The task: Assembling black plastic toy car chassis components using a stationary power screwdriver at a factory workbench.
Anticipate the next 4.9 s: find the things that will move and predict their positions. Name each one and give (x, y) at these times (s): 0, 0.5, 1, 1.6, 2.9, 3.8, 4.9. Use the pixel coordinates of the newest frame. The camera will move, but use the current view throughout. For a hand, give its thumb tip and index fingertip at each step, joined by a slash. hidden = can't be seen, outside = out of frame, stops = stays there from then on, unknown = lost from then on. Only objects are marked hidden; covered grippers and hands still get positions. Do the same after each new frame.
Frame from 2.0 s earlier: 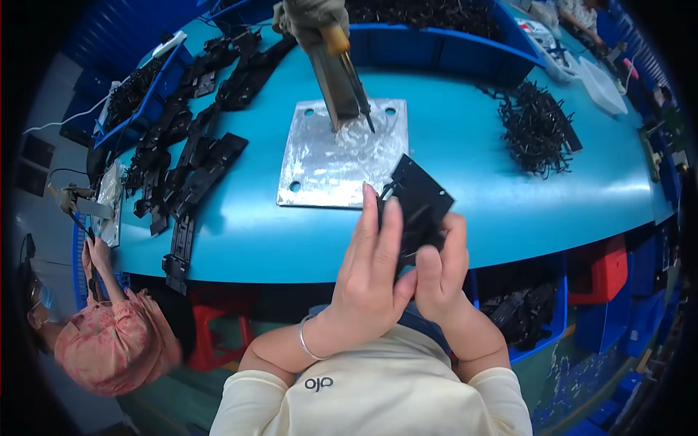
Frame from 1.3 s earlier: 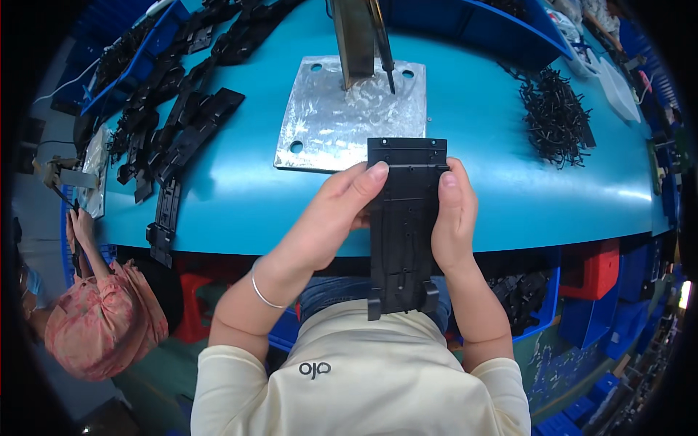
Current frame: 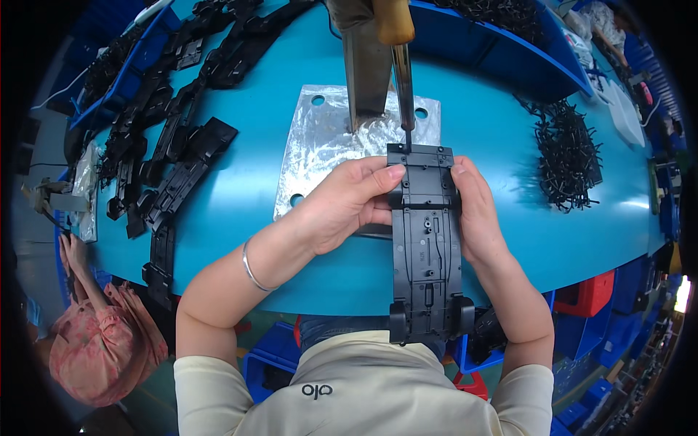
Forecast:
black toy car chassis with fitted bracket: (425, 242) (425, 239) (425, 238) (424, 237) (419, 232) (388, 229) (383, 230)
left hand: (403, 168)/(421, 174) (403, 157)/(421, 177) (403, 156)/(422, 176) (403, 154)/(417, 177) (401, 155)/(416, 172) (366, 157)/(384, 172) (360, 151)/(377, 169)
right hand: (456, 167)/(432, 166) (461, 170)/(445, 174) (460, 167)/(445, 172) (462, 168)/(446, 173) (458, 169)/(441, 166) (419, 176)/(407, 174) (416, 172)/(406, 173)

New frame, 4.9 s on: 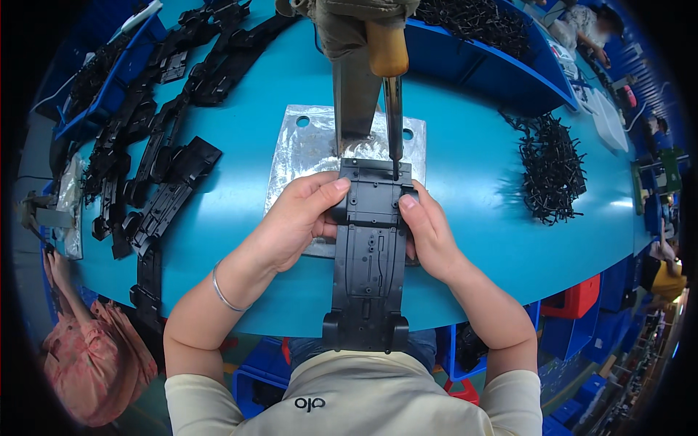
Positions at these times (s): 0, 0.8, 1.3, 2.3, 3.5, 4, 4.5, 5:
black toy car chassis with fitted bracket: (370, 254) (367, 254) (392, 241) (400, 221) (400, 223) (400, 222) (393, 217) (377, 192)
left hand: (347, 176)/(363, 193) (344, 174)/(361, 189) (373, 164)/(383, 177) (393, 130)/(403, 154) (395, 132)/(404, 157) (397, 130)/(404, 156) (392, 130)/(403, 152) (369, 171)/(370, 178)
right hand: (402, 195)/(391, 195) (399, 195)/(390, 192) (426, 180)/(410, 180) (449, 157)/(426, 162) (452, 156)/(428, 163) (452, 155)/(427, 162) (447, 154)/(424, 155) (447, 168)/(423, 159)

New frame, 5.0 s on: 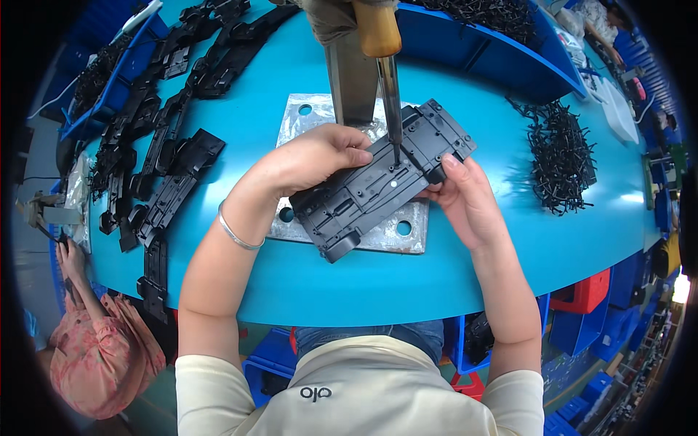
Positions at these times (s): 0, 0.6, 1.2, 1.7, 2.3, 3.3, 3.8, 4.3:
black toy car chassis with fitted bracket: (382, 179) (377, 180) (379, 177) (381, 179) (376, 174) (364, 167) stops
left hand: (373, 158)/(374, 165) (369, 158)/(369, 161) (368, 155)/(371, 157) (370, 155)/(372, 158) (367, 151)/(365, 152) (350, 141)/(323, 146) (352, 139)/(326, 143) (345, 140)/(328, 138)
right hand: (452, 154)/(429, 145) (452, 158)/(420, 152) (451, 164)/(426, 145) (451, 168)/(428, 143) (452, 159)/(426, 147) (443, 146)/(420, 153) (445, 142)/(418, 156) (440, 141)/(417, 155)

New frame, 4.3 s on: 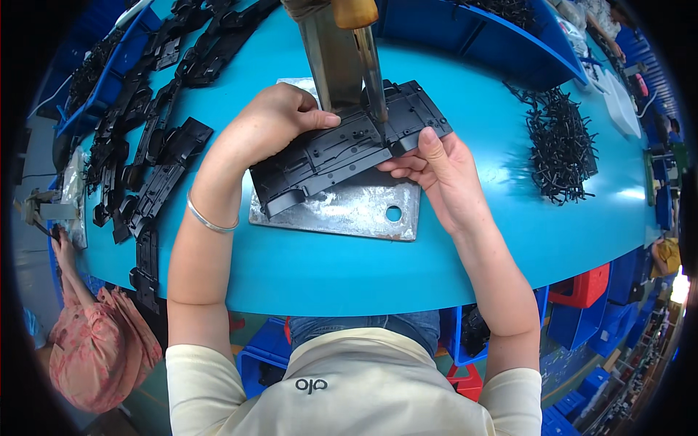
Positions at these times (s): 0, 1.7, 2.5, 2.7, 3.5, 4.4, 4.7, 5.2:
black toy car chassis with fitted bracket: (349, 147) (372, 279) (408, 309) (412, 311) (430, 324) hidden hidden hidden
left hand: (333, 124)/(316, 122) (323, 319)/(425, 258) (366, 373)/(438, 292) (369, 379)/(440, 294) (386, 350)/(463, 323) (145, 146)/(141, 130) (153, 120)/(137, 123) (178, 121)/(165, 105)
right hand: (429, 122)/(407, 138) (503, 274)/(495, 261) (493, 305)/(487, 299) (493, 304)/(487, 296) (493, 297)/(481, 254) (583, 308)/(590, 301) (584, 215)/(586, 206) (590, 177)/(590, 171)

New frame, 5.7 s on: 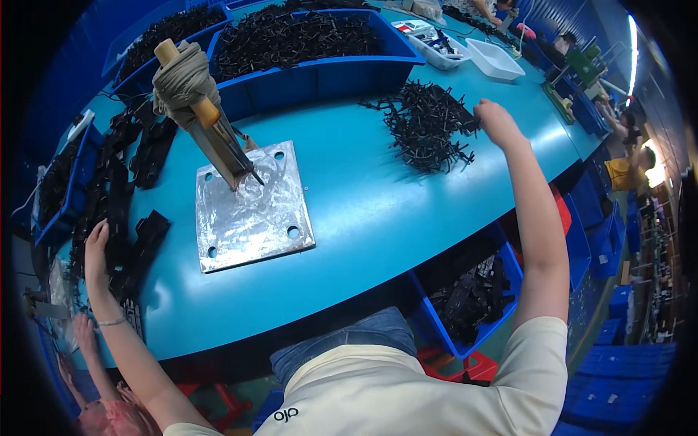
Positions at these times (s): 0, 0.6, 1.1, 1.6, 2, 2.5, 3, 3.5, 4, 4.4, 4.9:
black toy car chassis: (110, 209) (132, 242) (251, 282) (275, 295) (279, 291) (291, 289) (298, 299) (303, 297) (297, 305) stops
small thin black plastic bracket: (469, 124) (363, 206) (352, 222) (377, 223) (354, 289) (342, 281) (324, 280) (323, 278) (312, 274) (316, 279) (316, 278)
left hand: (102, 227)/(106, 219) (129, 298)/(124, 266) (236, 318)/(235, 300) (267, 322)/(258, 286) (305, 321)/(300, 272) (300, 291)/(302, 267) (293, 304)/(310, 264) (294, 295)/(305, 260) (315, 291)/(303, 262) (317, 292)/(306, 268) (316, 290)/(300, 269)
right hand: (485, 112)/(482, 108) (374, 204)/(368, 193) (365, 205)/(361, 200) (372, 220)/(373, 216) (354, 261)/(361, 262) (341, 257)/(346, 262) (328, 255)/(331, 259) (324, 253)/(327, 260) (332, 279)/(307, 274) (332, 286)/(305, 278) (327, 274)/(324, 259)

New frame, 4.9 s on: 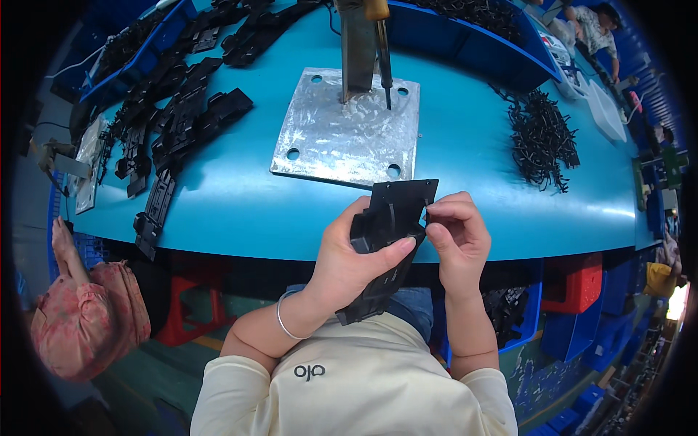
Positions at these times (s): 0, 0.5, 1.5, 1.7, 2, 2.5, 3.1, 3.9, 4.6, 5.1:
small thin black plastic bracket: (408, 227) (404, 215) (392, 203) (395, 202) (401, 205) (402, 205) (400, 206) (414, 205) (406, 213) (397, 210)
left hand: (412, 240)/(399, 209) (407, 219)/(395, 192) (396, 207)/(387, 188) (399, 207)/(391, 186) (405, 212)/(391, 187) (407, 210)/(394, 187) (401, 209)/(391, 188) (416, 213)/(400, 191) (409, 219)/(394, 194) (397, 212)/(391, 191)
right hand: (426, 228)/(430, 211) (416, 234)/(420, 226) (392, 243)/(405, 211) (391, 234)/(423, 168) (396, 236)/(409, 175) (391, 239)/(404, 180) (408, 230)/(407, 184) (416, 234)/(429, 213) (407, 232)/(418, 193) (411, 222)/(420, 180)

